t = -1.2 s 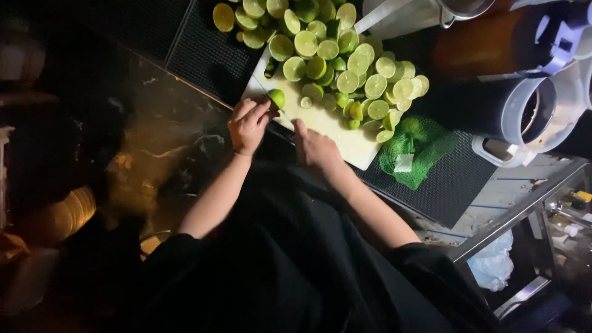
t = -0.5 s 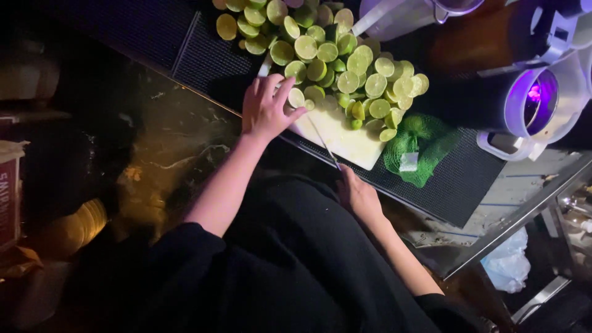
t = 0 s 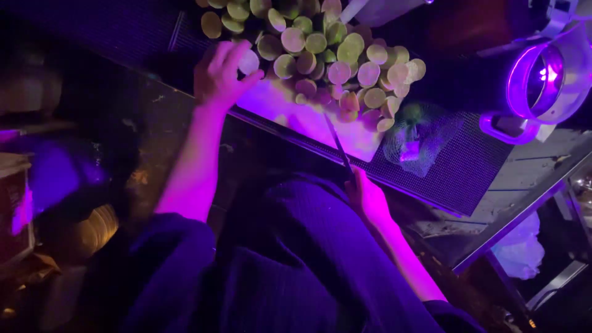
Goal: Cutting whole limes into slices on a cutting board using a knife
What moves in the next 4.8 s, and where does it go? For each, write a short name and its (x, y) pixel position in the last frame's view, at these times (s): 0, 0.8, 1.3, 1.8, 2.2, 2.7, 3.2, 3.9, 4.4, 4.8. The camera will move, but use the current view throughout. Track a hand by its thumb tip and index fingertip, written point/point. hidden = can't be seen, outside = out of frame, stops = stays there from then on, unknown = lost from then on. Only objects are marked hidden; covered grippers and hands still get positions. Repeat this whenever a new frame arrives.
kitchen knife with black handle: (339, 148) (409, 172) (429, 170) (433, 166) (433, 163) (431, 167) (440, 159) (331, 134) (300, 120) (309, 134)
green lime: (246, 62) (229, 62) stops
green lime: (414, 114) (414, 114) (417, 114) (421, 114) (423, 115) (426, 117) (376, 124) (284, 101) stops
green mesh bag: (418, 141) (418, 141) (422, 141) (409, 136) (405, 138) (415, 136) (417, 125) stops
left hand: (260, 75)/(246, 47) (349, 121)/(347, 117) (423, 124)/(417, 125) (419, 124)/(412, 108) (422, 136)/(433, 108) (436, 103)/(431, 109) (379, 113)/(378, 107) (290, 110)/(288, 104) (284, 109)/(288, 111) (289, 110)/(285, 102)
right hand: (346, 186)/(351, 170) (403, 197)/(413, 182) (427, 197)/(430, 185) (434, 195)/(435, 181) (431, 193)/(435, 180) (426, 195)/(431, 183) (434, 189)/(438, 178) (349, 166)/(346, 149) (330, 156)/(319, 129) (327, 164)/(324, 142)

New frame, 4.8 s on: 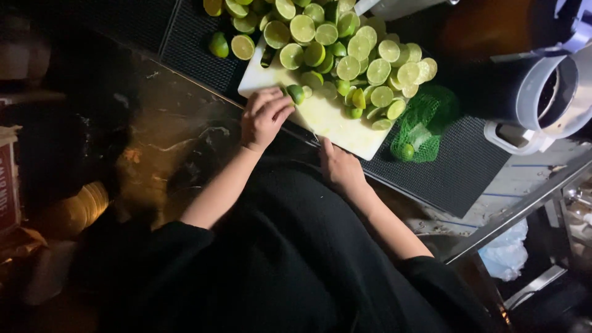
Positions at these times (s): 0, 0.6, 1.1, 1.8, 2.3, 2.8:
kitchen knife with black handle: (310, 130) (346, 149) (358, 157) (442, 174) (443, 169) (440, 156)
green lime: (293, 94) (295, 91) (204, 26) (215, 32) stops
green lime: (407, 151) (407, 151) (407, 151) (407, 151) (392, 141) (374, 130)
green mesh bag: (424, 125) (424, 125) (424, 125) (417, 131) (399, 137) (413, 139)
left hand: (293, 105)/(289, 96) (312, 97)/(297, 76) (240, 46)/outside (437, 127)/(429, 132) (394, 166)/(407, 151) (385, 138)/(376, 113)
right hand: (327, 161)/(325, 138) (351, 187)/(355, 172) (362, 196)/(364, 177) (423, 202)/(435, 192) (433, 195)/(441, 184) (433, 186)/(440, 171)

